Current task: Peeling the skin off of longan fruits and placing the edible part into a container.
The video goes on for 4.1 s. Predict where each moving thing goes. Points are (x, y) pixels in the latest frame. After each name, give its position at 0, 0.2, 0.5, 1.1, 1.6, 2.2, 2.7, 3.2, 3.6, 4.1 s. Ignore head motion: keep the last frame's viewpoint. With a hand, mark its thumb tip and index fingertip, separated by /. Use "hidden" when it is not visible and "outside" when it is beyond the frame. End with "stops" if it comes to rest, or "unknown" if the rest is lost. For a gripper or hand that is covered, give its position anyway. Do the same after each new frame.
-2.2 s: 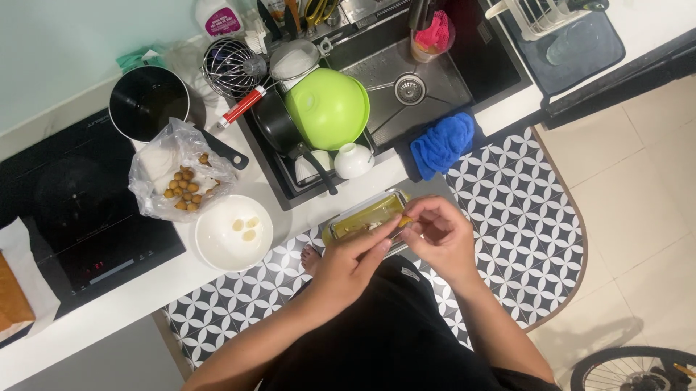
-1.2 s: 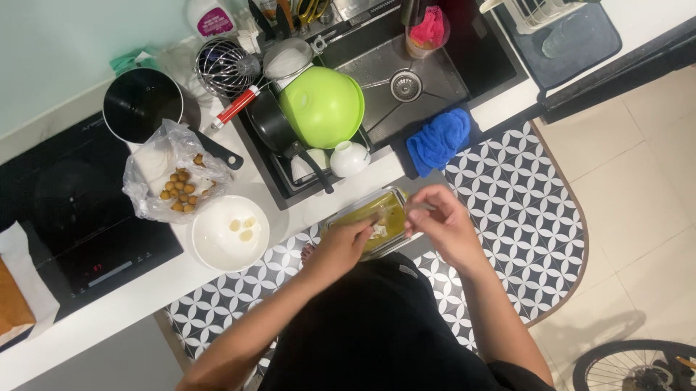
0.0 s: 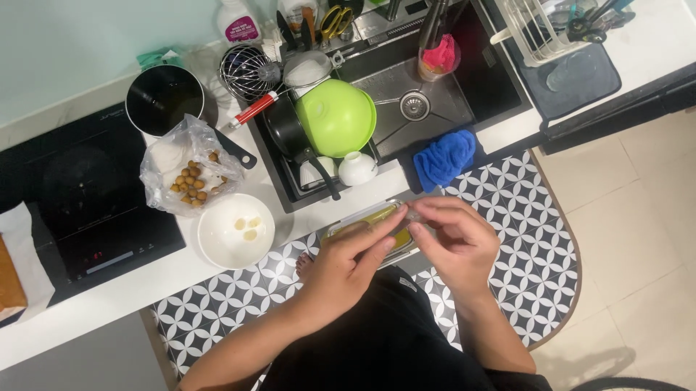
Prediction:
right hand: (412, 227)/(419, 211) (409, 221)/(418, 210) (414, 214)/(422, 198) (413, 217)/(423, 201) (418, 214)/(421, 195) stops

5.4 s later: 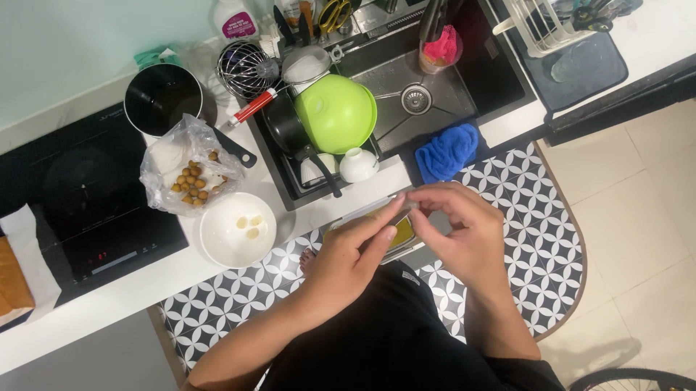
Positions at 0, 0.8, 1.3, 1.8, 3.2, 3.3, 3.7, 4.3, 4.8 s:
small metal knife: (398, 217) (395, 215) (398, 220) hidden hidden hidden (346, 255) (286, 291) (255, 304)
longan fruit: (411, 204) (413, 201) (416, 208) (413, 196) (408, 223) (410, 226) (374, 216) (251, 226) (258, 222)
left hand: (394, 232)/(401, 196) (387, 231)/(389, 197) (395, 234)/(402, 198) (390, 234)/(403, 193) (381, 241)/(387, 232) (375, 248)/(377, 245) (342, 260)/(343, 258) (288, 298)/(289, 290) (257, 305)/(262, 299)
right hand: (412, 215)/(411, 193) (418, 213)/(417, 192) (417, 217)/(419, 195) (415, 201)/(417, 193) (398, 228)/(398, 226) (400, 227)/(401, 225) (375, 223)/(372, 213) (248, 227)/(243, 223) (206, 170)/(201, 160)

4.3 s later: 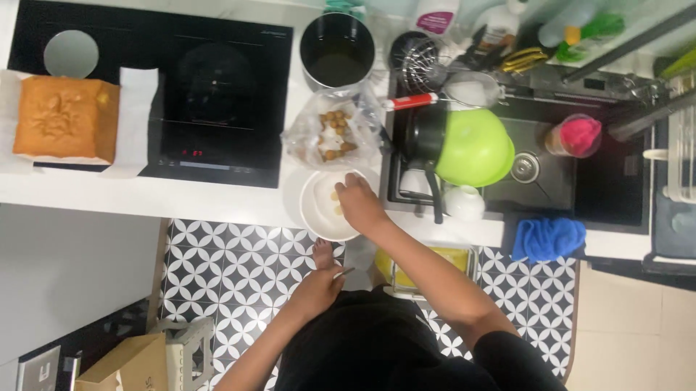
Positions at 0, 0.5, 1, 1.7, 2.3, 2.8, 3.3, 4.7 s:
small metal knife: (343, 273) (322, 272) (376, 240) (574, 326) (577, 331) (549, 314) (543, 303) (539, 308)
longan fruit: hidden hidden (427, 203) (570, 311) (575, 315) (563, 307) (554, 297) (538, 310)
left hand: (343, 280)/(344, 272) (326, 275)/(328, 271) (370, 252)/(380, 233) (556, 337)/(592, 312) (562, 342)/(592, 313) (540, 329)/(560, 300) (533, 315)/(554, 289) (532, 312)/(549, 293)
right hand: (344, 198)/(341, 192) (323, 122)/(321, 111) (430, 213)/(433, 191) (563, 320)/(580, 305) (565, 322)/(583, 304) (553, 313)/(570, 301) (545, 303)/(562, 293) (552, 317)/(542, 300)

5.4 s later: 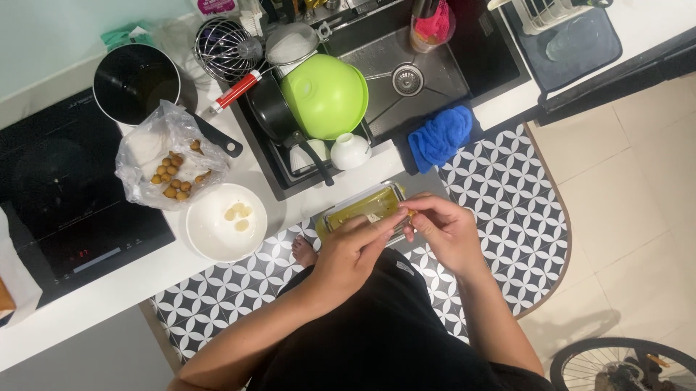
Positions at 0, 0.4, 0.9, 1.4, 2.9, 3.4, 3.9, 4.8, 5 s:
small metal knife: (399, 226) (399, 225) (399, 224) (397, 223) (394, 226) (385, 225) (377, 223) (384, 223) (384, 222)
longan fruit: (411, 213) (411, 222) (413, 212) (408, 216) (404, 219) (392, 225) stops
left hand: (389, 235)/(404, 207) (381, 239)/(400, 207) (390, 235)/(399, 207) (388, 233)/(399, 207) (388, 234)/(399, 209) (370, 218)/(379, 204) (381, 233)/(388, 207) stops
right hand: (412, 217)/(402, 205) (412, 226)/(402, 227) (415, 222)/(413, 202) (406, 225)/(407, 214) (408, 225)/(406, 211) (400, 231)/(394, 220) (396, 223)/(392, 210) stops

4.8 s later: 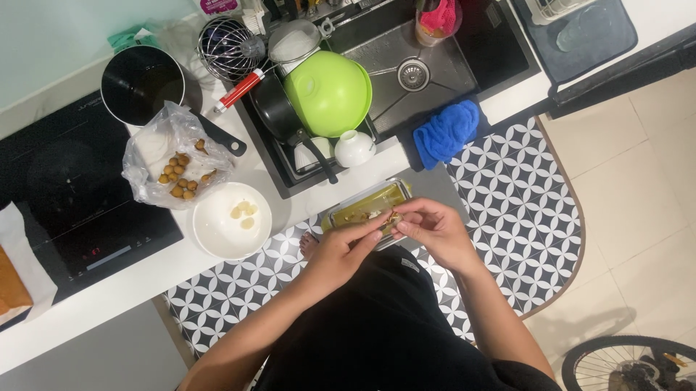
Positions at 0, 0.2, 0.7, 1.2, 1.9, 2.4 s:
small metal knife: (386, 224) (386, 223) (384, 221) (384, 222) (382, 223) (372, 222)

